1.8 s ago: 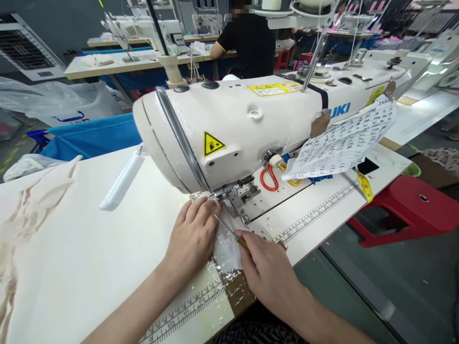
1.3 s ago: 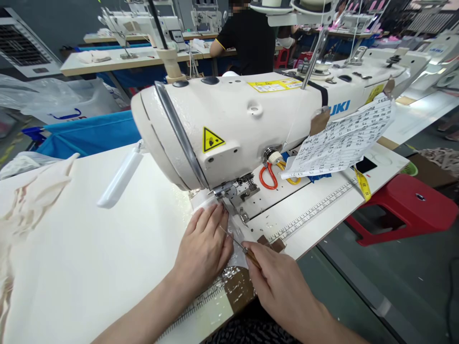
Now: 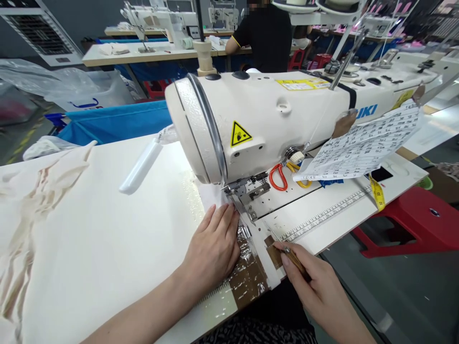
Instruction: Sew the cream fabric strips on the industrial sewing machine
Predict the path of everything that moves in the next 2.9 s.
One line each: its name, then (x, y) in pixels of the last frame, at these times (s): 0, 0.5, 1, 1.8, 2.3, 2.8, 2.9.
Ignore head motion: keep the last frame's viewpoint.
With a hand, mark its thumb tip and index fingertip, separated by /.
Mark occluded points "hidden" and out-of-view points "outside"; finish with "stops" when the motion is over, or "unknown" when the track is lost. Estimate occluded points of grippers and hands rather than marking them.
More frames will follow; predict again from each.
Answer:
wooden-handled awl: (287, 250) (263, 247) (240, 233) (242, 257) (221, 266) (199, 276) (203, 267)
sheer cream fabric strip: (219, 199) (206, 192) (201, 188) (186, 182) (166, 190) stops
left hand: (237, 236)/(239, 212) (231, 224)/(234, 204) (228, 220)/(233, 203) (205, 229)/(214, 211) outside outside outside
right hand: (285, 256)/(272, 247) (262, 251)/(249, 245) (239, 236)/(230, 229) (244, 270)/(233, 245) unknown

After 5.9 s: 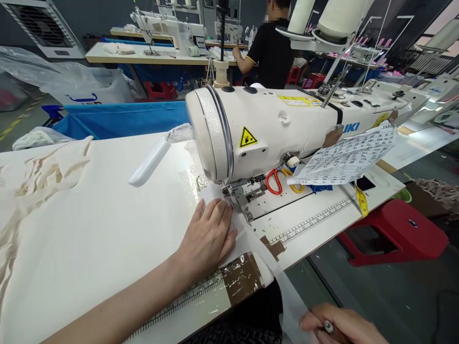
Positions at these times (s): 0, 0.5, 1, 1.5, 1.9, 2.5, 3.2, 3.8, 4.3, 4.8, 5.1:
wooden-handled awl: hidden (302, 299) (283, 276) (278, 287) (275, 285) (262, 270) (251, 239) (244, 220) (239, 213) stops
sheer cream fabric strip: (263, 252) (262, 256) (255, 256) (247, 262) (245, 255) (240, 243) (223, 249) (238, 225) stops
left hand: (235, 228)/(234, 209) (235, 227)/(233, 208) (222, 215)/(229, 202) (224, 221)/(228, 202) (224, 217)/(227, 199) (228, 227)/(233, 208) (216, 205)/(227, 203) (223, 203)/(224, 202) (224, 202)/(222, 200) (222, 199)/(220, 202) (223, 204)/(224, 203)

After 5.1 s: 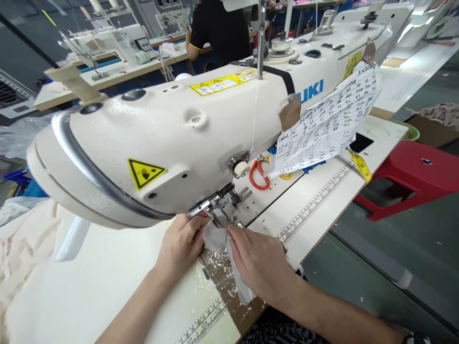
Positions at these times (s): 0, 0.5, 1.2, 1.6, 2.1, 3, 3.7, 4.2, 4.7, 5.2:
wooden-handled awl: (228, 229) (288, 317) (287, 298) (278, 291) (266, 262) (240, 242) (232, 250) (224, 287) (227, 234) (226, 231)
sheer cream fabric strip: (225, 243) (254, 269) (267, 299) (260, 310) (249, 297) (236, 280) (225, 277) (211, 264) (213, 249) (214, 249)
left hand: (205, 224)/(207, 222) (210, 234)/(216, 222) (206, 242)/(217, 220) (205, 240)/(217, 222) (201, 238)/(220, 227) (201, 239)/(213, 225) (205, 237)/(211, 220) (202, 220)/(206, 220) (202, 219)/(203, 221) (204, 220)/(207, 218)
right hand: (234, 240)/(227, 227) (304, 322)/(275, 316) (280, 308)/(270, 310) (270, 302)/(260, 297) (261, 275)/(251, 270) (239, 252)/(232, 250) (234, 258)/(222, 253) (225, 289)/(213, 276) (234, 243)/(227, 236) (234, 241)/(227, 234)

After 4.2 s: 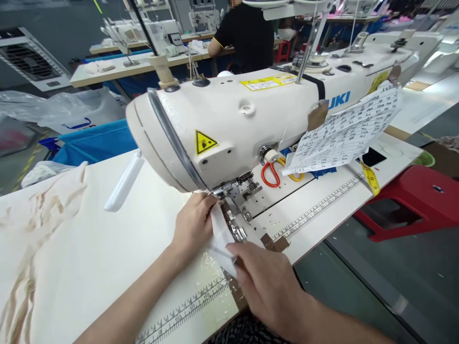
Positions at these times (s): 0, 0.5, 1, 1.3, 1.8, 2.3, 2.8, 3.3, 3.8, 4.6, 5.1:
wooden-handled awl: (235, 259) (237, 220) (236, 217) (235, 217) (235, 216) (262, 267) (254, 266) (251, 252) (246, 243) (238, 233) (243, 237)
sheer cream fabric strip: (222, 241) (222, 231) (224, 230) (225, 231) (223, 232) (240, 258) (238, 263) (240, 254) (240, 252) (234, 242) (231, 243)
left hand: (216, 203)/(219, 205) (216, 203)/(215, 206) (218, 203)/(220, 203) (221, 204)/(222, 202) (217, 205)/(220, 204) (220, 220)/(231, 209) (219, 225)/(229, 210) (223, 225)/(227, 206) (226, 229)/(228, 208) (224, 228)/(228, 208) (220, 223)/(225, 209)
right hand: (236, 261)/(225, 249) (243, 229)/(236, 221) (242, 226)/(236, 220) (243, 227)/(236, 218) (241, 225)/(236, 216) (273, 277)/(262, 270) (265, 271)/(249, 264) (262, 258)/(249, 253) (257, 250)/(246, 245) (245, 242)/(240, 242) (247, 248)/(237, 249)

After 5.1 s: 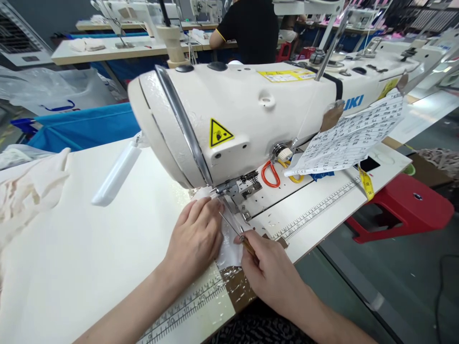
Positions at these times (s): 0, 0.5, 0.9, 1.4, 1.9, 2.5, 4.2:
wooden-handled awl: (242, 238) (277, 235) (278, 233) (279, 233) (264, 235) (232, 236) (232, 264)
sheer cream fabric strip: (229, 244) (233, 228) (231, 223) (211, 201) (202, 196) (192, 188) (173, 171)
left hand: (219, 222)/(223, 208) (229, 231)/(231, 211) (225, 233)/(230, 212) (226, 236)/(232, 214) (225, 228)/(227, 205) (221, 221)/(223, 204) outside
right hand: (247, 249)/(236, 250) (275, 242)/(266, 244) (275, 240)/(266, 242) (274, 237)/(265, 239) (268, 241)/(255, 232) (231, 240)/(224, 232) (224, 276)/(223, 257)

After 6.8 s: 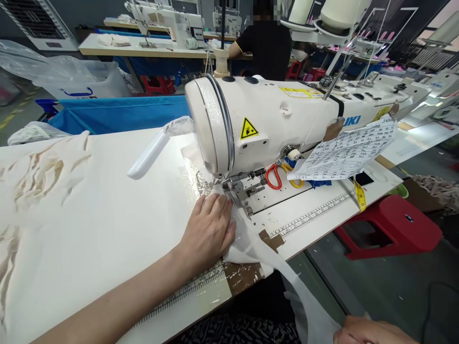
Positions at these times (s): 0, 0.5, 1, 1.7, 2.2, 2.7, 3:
wooden-handled awl: hidden hidden (316, 297) (274, 272) (279, 279) (275, 276) (267, 267)
sheer cream fabric strip: (265, 255) (271, 254) (267, 251) (248, 262) (250, 253) (243, 247) (240, 239)
left hand: (235, 220)/(231, 201) (238, 225)/(234, 205) (237, 224)/(234, 205) (214, 209)/(229, 196) (221, 214)/(230, 198) (226, 215)/(230, 198) (228, 220)/(233, 203)

